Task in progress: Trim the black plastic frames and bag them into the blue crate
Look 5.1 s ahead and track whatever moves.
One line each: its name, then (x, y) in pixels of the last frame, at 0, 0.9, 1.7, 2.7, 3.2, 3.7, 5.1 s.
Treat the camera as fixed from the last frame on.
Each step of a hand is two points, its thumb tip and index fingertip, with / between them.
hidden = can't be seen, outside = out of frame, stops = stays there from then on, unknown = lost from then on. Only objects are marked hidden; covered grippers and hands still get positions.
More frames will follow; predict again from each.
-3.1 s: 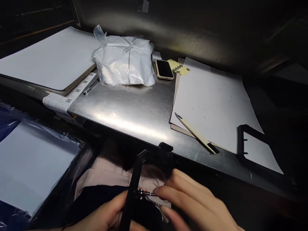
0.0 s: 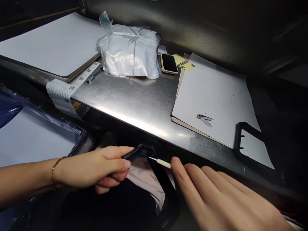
black plastic frame: (152, 183) (153, 182) (152, 186) (151, 182) (150, 183) (149, 182) (139, 172)
cream craft knife: (167, 165) (172, 168) (168, 171) hidden hidden (178, 168) (205, 129)
left hand: (133, 163)/(133, 170) (131, 168)/(128, 176) (132, 167)/(132, 174) (129, 166)/(127, 174) (131, 165)/(129, 172) (129, 164)/(126, 170) (119, 154)/(117, 157)
right hand: (187, 179)/(169, 162) (193, 187)/(180, 165) (193, 183)/(176, 165) unknown

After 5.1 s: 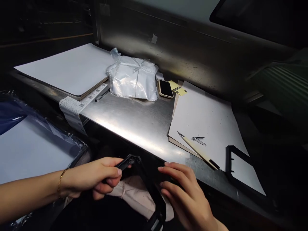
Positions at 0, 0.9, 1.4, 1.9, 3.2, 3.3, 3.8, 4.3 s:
black plastic frame: (140, 191) (91, 155) (104, 157) (120, 159) (104, 200) (108, 201) (100, 199) (107, 189)
clear plastic bag: hidden hidden hidden (150, 132) (141, 156) (141, 154) (135, 183) (116, 179)
left hand: (122, 172)/(120, 174) (88, 152)/(83, 164) unknown
right hand: (167, 188)/(159, 192) (143, 90)/(144, 89) (140, 74)/(142, 73) (145, 119)/(145, 127) (139, 160)/(132, 170) (134, 167)/(129, 177) (121, 211)/(119, 196) (125, 171)/(123, 171)

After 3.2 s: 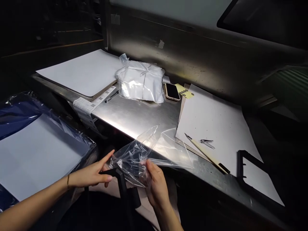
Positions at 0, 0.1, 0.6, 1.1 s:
black plastic frame: (113, 196) (116, 197) (108, 196) (114, 187)
clear plastic bag: (149, 156) (148, 154) (141, 183) (122, 178)
left hand: (112, 177)/(113, 153) (118, 175)/(119, 159) (108, 166)/(106, 175) unknown
right hand: (148, 159)/(141, 168) (143, 165)/(138, 174) (128, 210)/(126, 195) (131, 171)/(129, 171)

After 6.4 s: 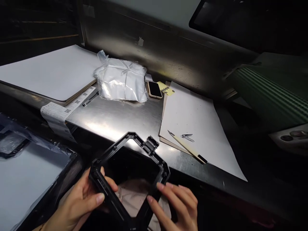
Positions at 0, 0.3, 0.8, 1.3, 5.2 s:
black plastic frame: (130, 180) (126, 172) (125, 180) (115, 167) (115, 167)
left hand: (107, 188)/(107, 172) (108, 187)/(103, 172) (110, 192)/(104, 177) (117, 185)/(108, 172) (118, 204)/(119, 184)
right hand: (159, 202)/(152, 195) (156, 179)/(147, 165) (156, 179)/(147, 167) (147, 172)/(137, 165) unknown

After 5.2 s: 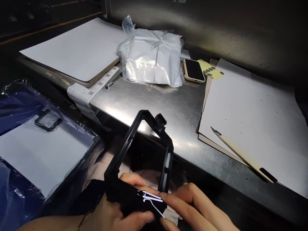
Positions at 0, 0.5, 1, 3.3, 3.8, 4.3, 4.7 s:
black plastic frame: (141, 164) (141, 162) (143, 166) hidden (122, 152) (120, 180) (105, 178)
metal nail clippers: hidden hidden (184, 181) hidden (244, 133) stops
clear plastic bag: hidden hidden hidden (169, 64) (158, 106) (143, 160) (145, 173)
left hand: (145, 210)/(146, 186) (147, 210)/(147, 186) (147, 203)/(142, 182) unknown

